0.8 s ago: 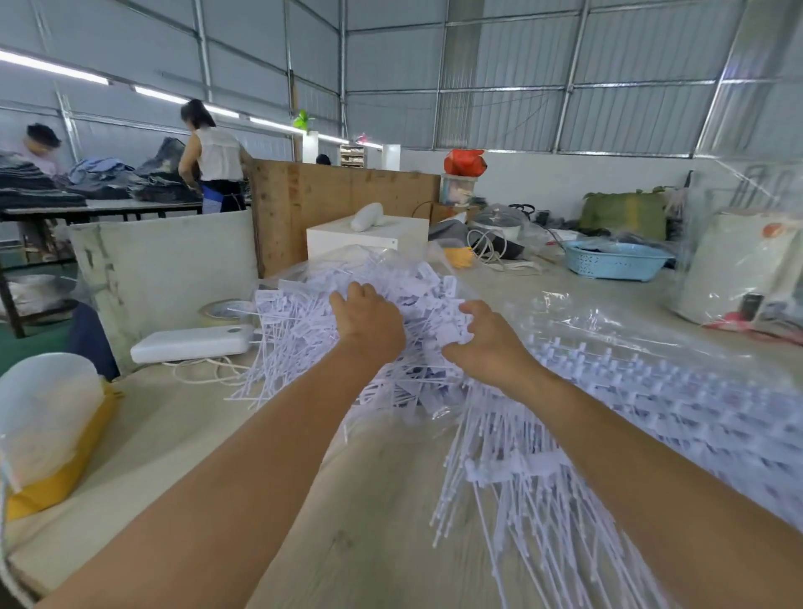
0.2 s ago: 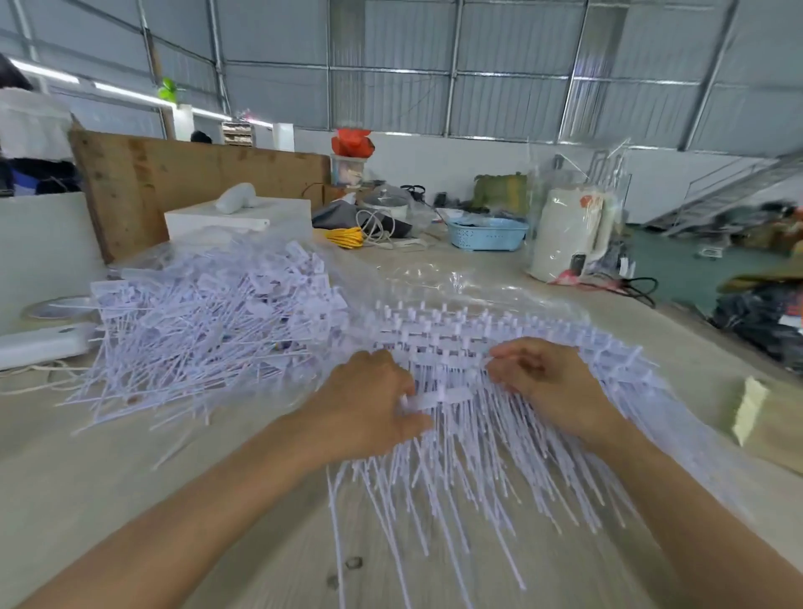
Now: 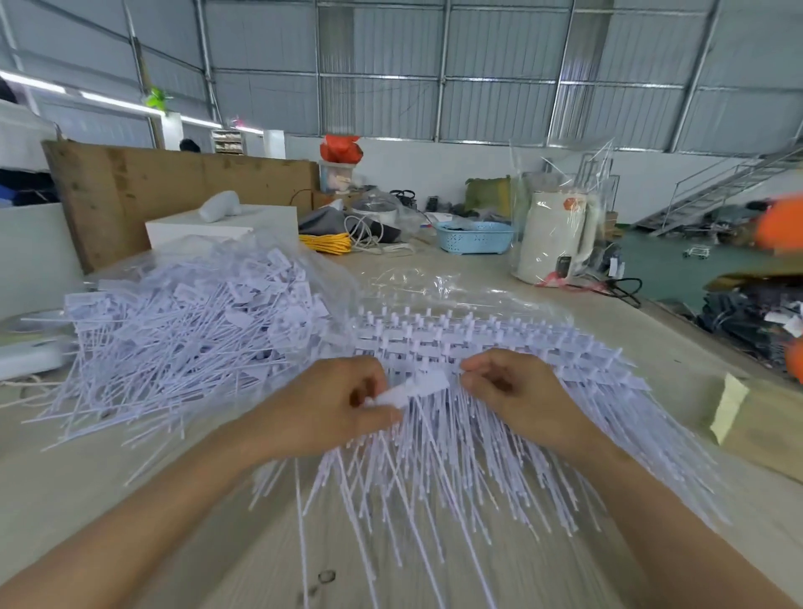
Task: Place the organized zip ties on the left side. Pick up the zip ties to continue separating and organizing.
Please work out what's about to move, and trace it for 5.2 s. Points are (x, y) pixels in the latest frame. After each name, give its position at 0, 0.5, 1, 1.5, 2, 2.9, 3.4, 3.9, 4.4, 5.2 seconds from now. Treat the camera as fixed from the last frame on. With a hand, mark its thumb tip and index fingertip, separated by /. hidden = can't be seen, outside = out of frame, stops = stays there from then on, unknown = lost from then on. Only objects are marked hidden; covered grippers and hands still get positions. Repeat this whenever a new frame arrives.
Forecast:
small bunch of white zip ties: (404, 427) (483, 248) (477, 402) (474, 407) (445, 417) (475, 404) (485, 401) (508, 396) (506, 401) (496, 404)
left hand: (411, 416)/(388, 410) (493, 191)/(502, 202) (498, 383)/(489, 365) (501, 374)/(494, 369) (494, 382)/(497, 398) (486, 366)/(495, 329) (498, 368)/(492, 363) (534, 359)/(524, 399) (475, 382)/(502, 356) (496, 376)/(495, 362)
right hand: (464, 376)/(458, 369) (483, 354)/(473, 357) (496, 336)/(495, 374) (491, 340)/(505, 378) (579, 308)/(581, 333) (478, 349)/(488, 364) (495, 329)/(507, 354) (522, 320)/(543, 349) (526, 327)/(545, 359) (495, 336)/(508, 357)

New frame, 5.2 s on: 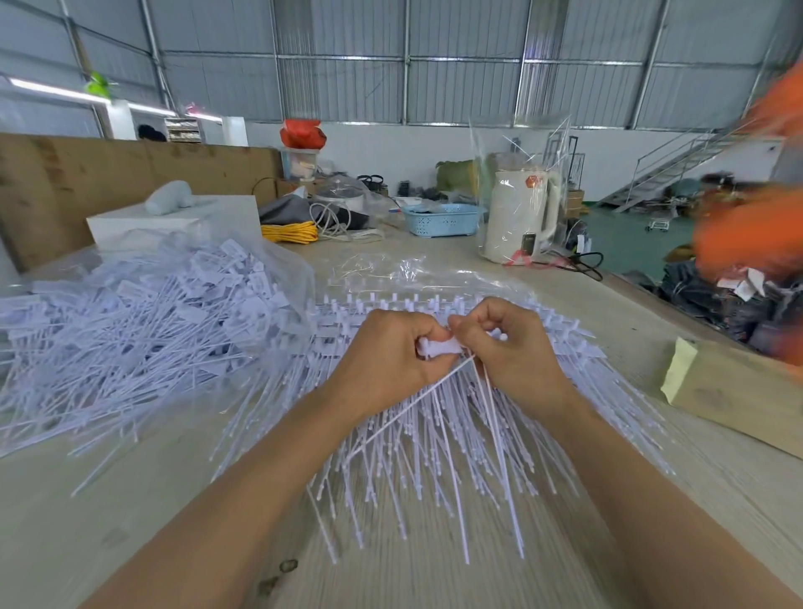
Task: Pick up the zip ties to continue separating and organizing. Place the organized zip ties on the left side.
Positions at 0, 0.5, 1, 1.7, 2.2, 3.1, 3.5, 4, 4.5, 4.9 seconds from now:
small bunch of white zip ties: (457, 383) (473, 378) (479, 372) (443, 376) (503, 328) (282, 314) (201, 311) hidden hidden hidden
left hand: (453, 355)/(452, 341) (467, 348)/(476, 359) (458, 320)/(458, 302) (437, 315)/(420, 285) (483, 318)/(484, 337) (247, 356)/(263, 384) (153, 335)/(168, 338) (164, 302)/(175, 289) (211, 296)/(194, 278) (220, 320)/(204, 281)
right hand: (450, 315)/(463, 335) (467, 314)/(492, 330) (474, 291)/(481, 312) (441, 314)/(440, 336) (488, 286)/(498, 304) (254, 261)/(286, 286) (203, 290)/(214, 302) (230, 297)/(241, 262) (227, 323)/(224, 300) (232, 318)/(256, 282)

